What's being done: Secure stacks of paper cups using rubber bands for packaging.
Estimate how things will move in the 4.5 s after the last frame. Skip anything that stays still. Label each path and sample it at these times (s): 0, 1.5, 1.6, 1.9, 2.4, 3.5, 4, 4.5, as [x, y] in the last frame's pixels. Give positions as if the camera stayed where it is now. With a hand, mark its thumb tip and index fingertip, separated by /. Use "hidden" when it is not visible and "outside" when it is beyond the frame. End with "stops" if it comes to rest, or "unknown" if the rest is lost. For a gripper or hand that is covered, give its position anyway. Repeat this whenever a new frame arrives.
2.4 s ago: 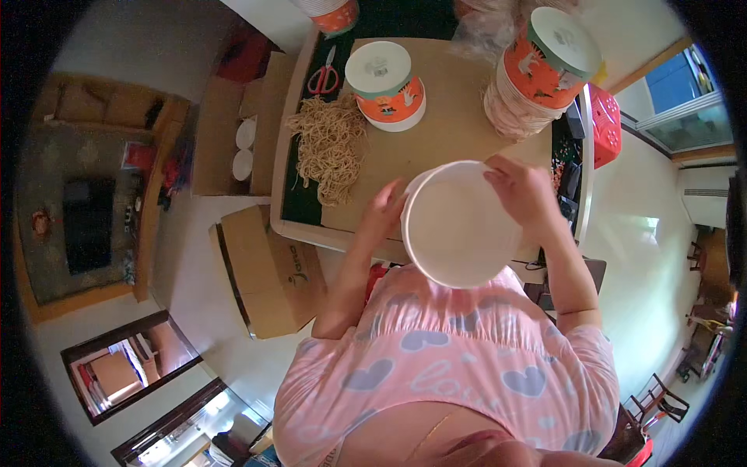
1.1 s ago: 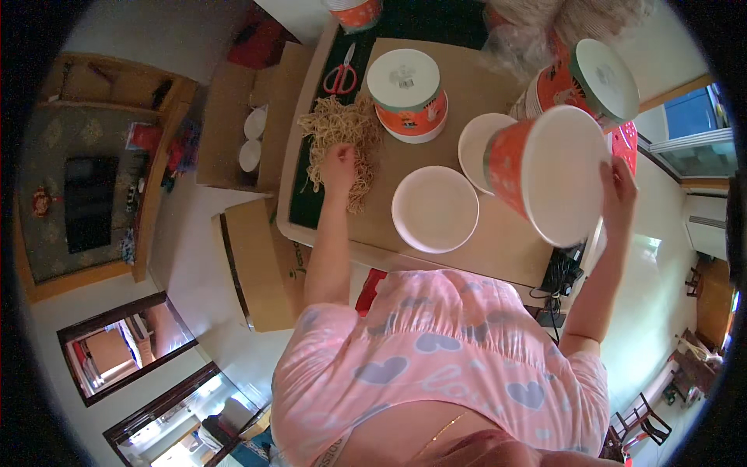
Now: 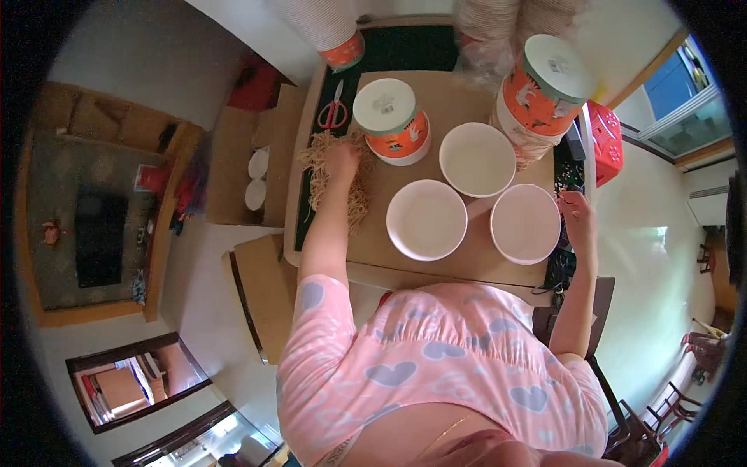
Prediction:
orange paper bucket with white interior: [427, 219] [427, 219] [427, 219] [427, 219] [423, 230] [419, 231] [419, 231] [402, 224]
piece of tan twine: hidden [453, 281] [455, 282] [448, 270] [448, 263] [458, 251] [462, 243] [433, 229]
left hand: [352, 146]/[348, 147] [434, 299]/[432, 295] [435, 304]/[433, 300] [442, 262]/[444, 248] [443, 262]/[433, 267] [454, 247]/[453, 248] [452, 234]/[444, 243] [425, 244]/[426, 228]
right hand: [565, 202]/[566, 196] [483, 228]/[474, 241] [485, 230]/[477, 243] [463, 261]/[462, 263] [459, 271]/[462, 266] [464, 262]/[462, 237] [465, 249]/[467, 245] [438, 233]/[441, 227]

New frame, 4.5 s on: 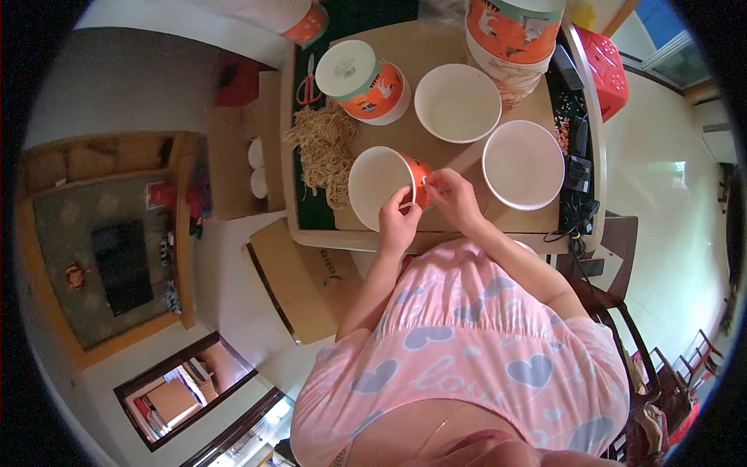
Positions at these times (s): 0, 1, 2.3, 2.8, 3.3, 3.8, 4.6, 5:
orange paper bucket with white interior: [388, 187] [393, 188] [401, 206] [389, 202] stops
piece of tan twine: [423, 186] [426, 189] [437, 206] [434, 191] [443, 191] [438, 196] [432, 186] [430, 186]
left hand: [416, 203]/[415, 186] [418, 203]/[418, 181] [433, 193]/[436, 193] [437, 191]/[435, 187] [451, 198]/[451, 201] [443, 197]/[441, 198] [422, 186]/[429, 188] [422, 186]/[427, 188]
right hand: [429, 188]/[431, 182] [430, 196]/[431, 187] [437, 234]/[431, 225] [435, 191]/[439, 186] [441, 177]/[436, 172] [440, 189]/[442, 185] [438, 189]/[438, 185] [438, 193]/[433, 185]

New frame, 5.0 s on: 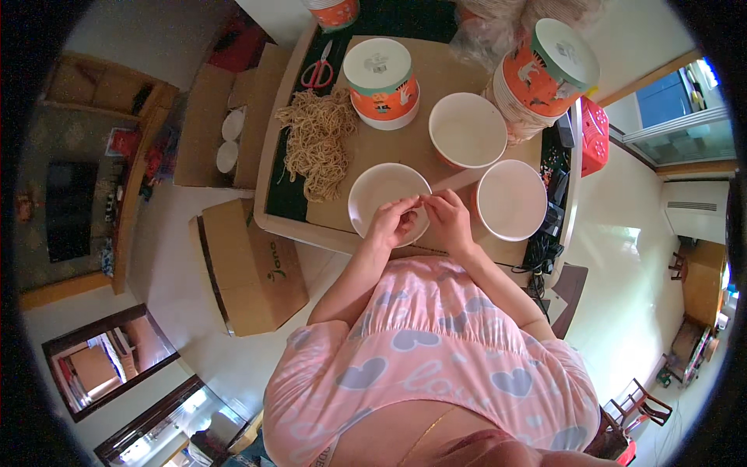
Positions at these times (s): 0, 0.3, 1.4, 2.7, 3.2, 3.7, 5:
orange paper bucket with white interior: [389, 203] [389, 203] [389, 203] [389, 203] [389, 203] [392, 204] [402, 188]
piece of tan twine: [421, 200] [419, 199] [412, 205] [420, 213] [438, 231] [393, 172] [403, 233]
left hand: [412, 197]/[416, 201] [413, 202]/[416, 201] [403, 204]/[406, 203] [417, 217]/[418, 220] [441, 251]/[441, 254] [364, 179]/[374, 173] [378, 242]/[381, 238]
right hand: [429, 207]/[427, 199] [429, 204]/[426, 197] [420, 209]/[422, 202] [428, 210]/[429, 206] [434, 212]/[439, 210] [420, 176]/[425, 176] [460, 217]/[453, 208]

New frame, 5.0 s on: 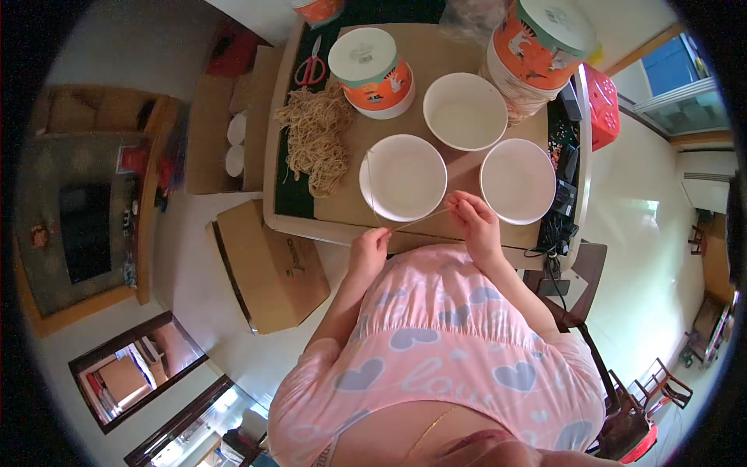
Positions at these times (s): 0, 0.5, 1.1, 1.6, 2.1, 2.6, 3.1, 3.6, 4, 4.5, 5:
piece of tan twine: [409, 223] [435, 211] [414, 190] [421, 187] [428, 189] [427, 188] [425, 186] [428, 189] [426, 191] [436, 200] [421, 188]
left hand: [385, 234]/[388, 228] [426, 206]/[425, 193] [408, 191]/[406, 185] [419, 193]/[415, 185] [418, 193]/[414, 186] [419, 193]/[417, 186] [418, 193]/[417, 187] [419, 196]/[420, 188] [421, 197]/[422, 188] [428, 197]/[430, 192] [417, 188]/[416, 186]
right hand: [465, 203]/[457, 194] [452, 210]/[453, 201] [421, 189]/[423, 186] [431, 198]/[425, 187] [433, 196]/[433, 189] [431, 192]/[435, 187] [432, 195]/[433, 189] [430, 193]/[433, 189] [431, 191]/[434, 189] [439, 197]/[437, 194] [454, 201]/[452, 195]

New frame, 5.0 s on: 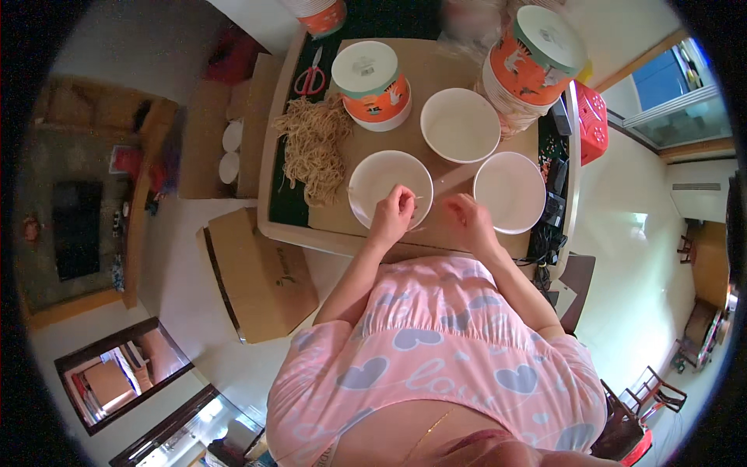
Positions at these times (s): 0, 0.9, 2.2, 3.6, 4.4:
orange paper bucket with white interior: [390, 190] [390, 190] [390, 190] [390, 190] [399, 207]
left hand: [412, 198]/[410, 197] [425, 198]/[424, 199] [385, 209]/[383, 206] [422, 216]/[421, 207] [417, 218]/[417, 214]
right hand: [447, 212]/[446, 206] [434, 186]/[428, 172] [433, 194]/[434, 190] [434, 196]/[437, 193] [436, 200]/[437, 197]

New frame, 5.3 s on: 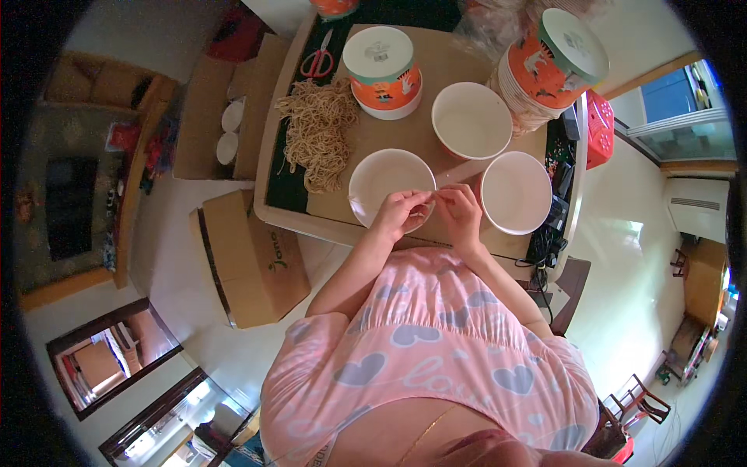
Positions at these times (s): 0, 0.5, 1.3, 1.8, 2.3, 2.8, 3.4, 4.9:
orange paper bucket with white interior: [392, 190] [392, 190] [392, 190] [392, 190] [392, 190] [392, 190] [394, 201] [407, 204]
piece of tan twine: [433, 195] [425, 193] [415, 193] [409, 196] [409, 196] [409, 196] [412, 197] [422, 206]
left hand: [423, 193]/[427, 196] [419, 196]/[421, 196] [406, 194]/[407, 194] [399, 197]/[400, 197] [400, 195]/[401, 195] [400, 195]/[401, 196] [406, 196]/[405, 199] [406, 216]/[403, 217]
right hand: [438, 200]/[441, 194] [436, 202]/[434, 193] [425, 205]/[426, 192] [421, 201]/[420, 194] [420, 200]/[421, 193] [418, 200]/[419, 195] [422, 202]/[423, 197] [438, 206]/[441, 198]

